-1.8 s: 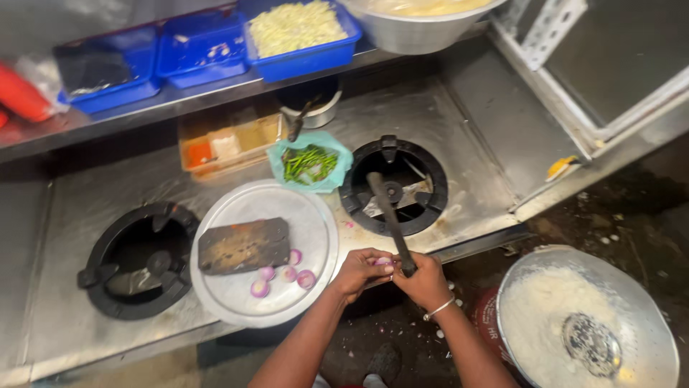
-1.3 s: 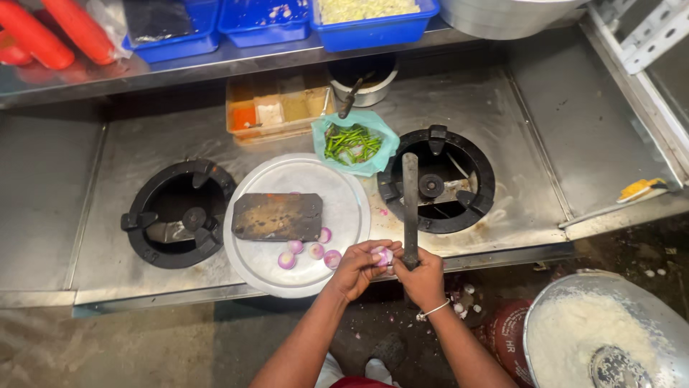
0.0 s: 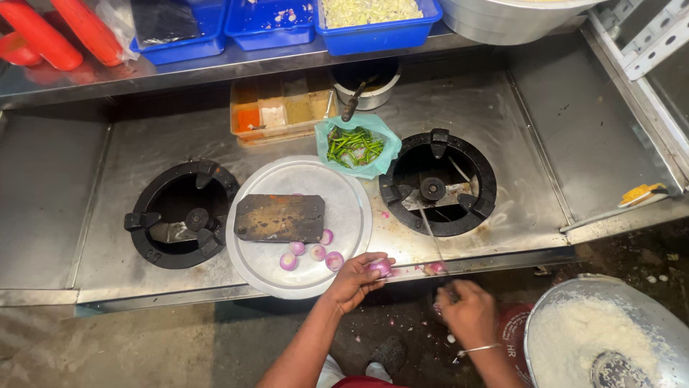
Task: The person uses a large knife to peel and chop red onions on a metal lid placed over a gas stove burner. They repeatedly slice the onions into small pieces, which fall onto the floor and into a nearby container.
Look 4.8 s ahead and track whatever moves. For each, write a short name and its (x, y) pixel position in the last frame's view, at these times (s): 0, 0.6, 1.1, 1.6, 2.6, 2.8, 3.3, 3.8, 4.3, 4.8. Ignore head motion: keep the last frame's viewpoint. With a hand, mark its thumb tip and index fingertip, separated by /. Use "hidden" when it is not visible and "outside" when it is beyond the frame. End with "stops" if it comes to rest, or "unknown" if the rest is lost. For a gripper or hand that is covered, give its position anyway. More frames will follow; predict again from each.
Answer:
large knife: (433, 242) (378, 231) (381, 223) (370, 212) (380, 227) (334, 208) (413, 226) (459, 289) (496, 273) (381, 245)
small red onion: (379, 267) (383, 274) (369, 267) (347, 257) (317, 226) (296, 219) (311, 237) (313, 275) stops
left hand: (380, 273)/(385, 256) (383, 291)/(391, 267) (375, 285)/(379, 257) (352, 274)/(354, 247) (317, 240)/(319, 218) (300, 232)/(298, 211) (307, 234)/(318, 235) (308, 258)/(312, 257) (413, 284)/(414, 252) (336, 149)/(336, 141)
right hand: (441, 289)/(450, 284) (393, 274)/(399, 271) (380, 272)/(383, 261) (360, 254)/(362, 249) (351, 255)/(361, 249) (305, 229)/(308, 220) (391, 257)/(397, 252) (447, 314)/(468, 312) (459, 299)/(475, 291) (383, 292)/(393, 266)

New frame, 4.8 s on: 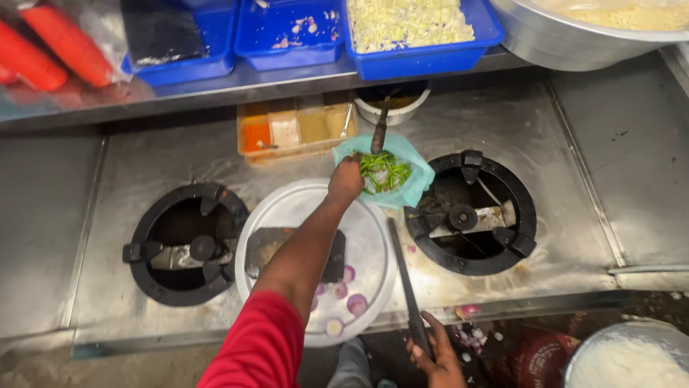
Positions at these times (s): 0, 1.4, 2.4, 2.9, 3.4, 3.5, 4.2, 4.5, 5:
large knife: (409, 291) (413, 268) (438, 261) (377, 274) (334, 277) (336, 338) (337, 280) (306, 273) (309, 274)
red onion: hidden (364, 157) (418, 306) (388, 309) (358, 309) (345, 296) (307, 305) (302, 290) (320, 308)
left hand: (357, 174)/(357, 165) (368, 162)/(358, 147) (373, 290)/(427, 290) (357, 293)/(396, 291) (351, 305)/(363, 289) (342, 303)/(352, 284) (276, 268)/(315, 296) (276, 269)/(309, 279) (294, 285)/(326, 290)
right hand: (413, 348)/(422, 315) (404, 311)/(410, 295) (437, 322)/(437, 325) (386, 336)/(385, 345) (353, 325)/(366, 325) (343, 359)/(366, 361) (331, 341)/(333, 339) (297, 338)/(302, 347) (312, 322)/(321, 336)

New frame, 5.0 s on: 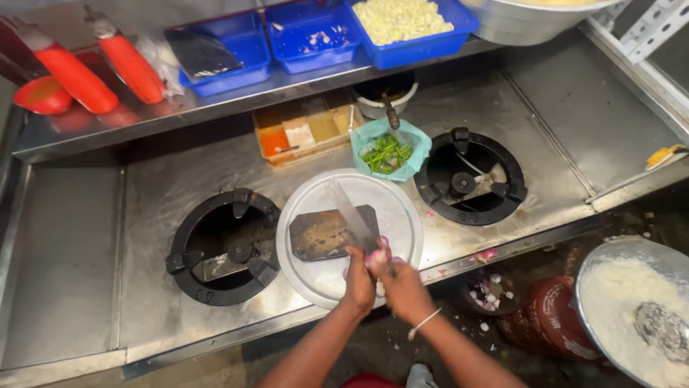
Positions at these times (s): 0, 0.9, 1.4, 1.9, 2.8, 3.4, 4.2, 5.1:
large knife: (362, 231) (447, 278) (401, 194) (380, 198) (399, 199) (396, 226) (415, 199) (454, 215)
red onion: (376, 260) (387, 245) (375, 245) (375, 251) (383, 256) (382, 255) (394, 265) (399, 254)
left hand: (350, 245)/(376, 245) (378, 246)/(374, 240) (372, 250)/(363, 239) (379, 261)/(365, 245) (391, 268)/(381, 249) (393, 258)/(384, 244) (387, 241)/(397, 259) (398, 257)/(395, 239)
right hand: (375, 267)/(383, 282) (440, 287)/(451, 281) (389, 257)/(403, 244) (383, 253)/(397, 244) (394, 259)/(404, 248) (397, 263)/(405, 255) (402, 252)/(415, 252) (429, 262)/(441, 258)

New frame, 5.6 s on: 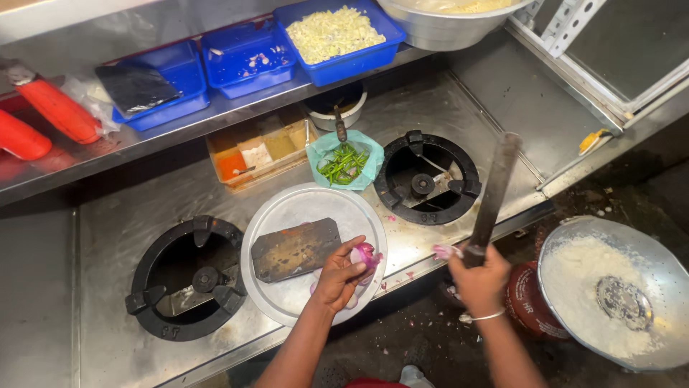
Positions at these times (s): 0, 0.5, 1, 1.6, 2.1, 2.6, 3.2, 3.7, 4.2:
large knife: (491, 203) (407, 224) (381, 220) (482, 219) (465, 228) (419, 254) (355, 258) (295, 242) (299, 247)
red onion: (363, 255) (380, 255) (372, 252) (379, 247) (400, 249) (338, 265) (293, 256) (294, 248) (292, 247)
left hand: (365, 267)/(363, 240) (387, 262)/(384, 246) (381, 258)/(378, 240) (376, 248)/(380, 237) (392, 244)/(401, 242) (339, 264)/(334, 260) (302, 265)/(287, 252) (294, 255)/(291, 241) (293, 254)/(290, 240)
right hand: (452, 256)/(465, 257) (400, 271)/(413, 258) (384, 263)/(392, 255) (440, 263)/(450, 261) (445, 272)/(457, 260) (429, 287)/(437, 280) (375, 294)/(377, 277) (303, 273)/(313, 265) (303, 280)/(315, 272)

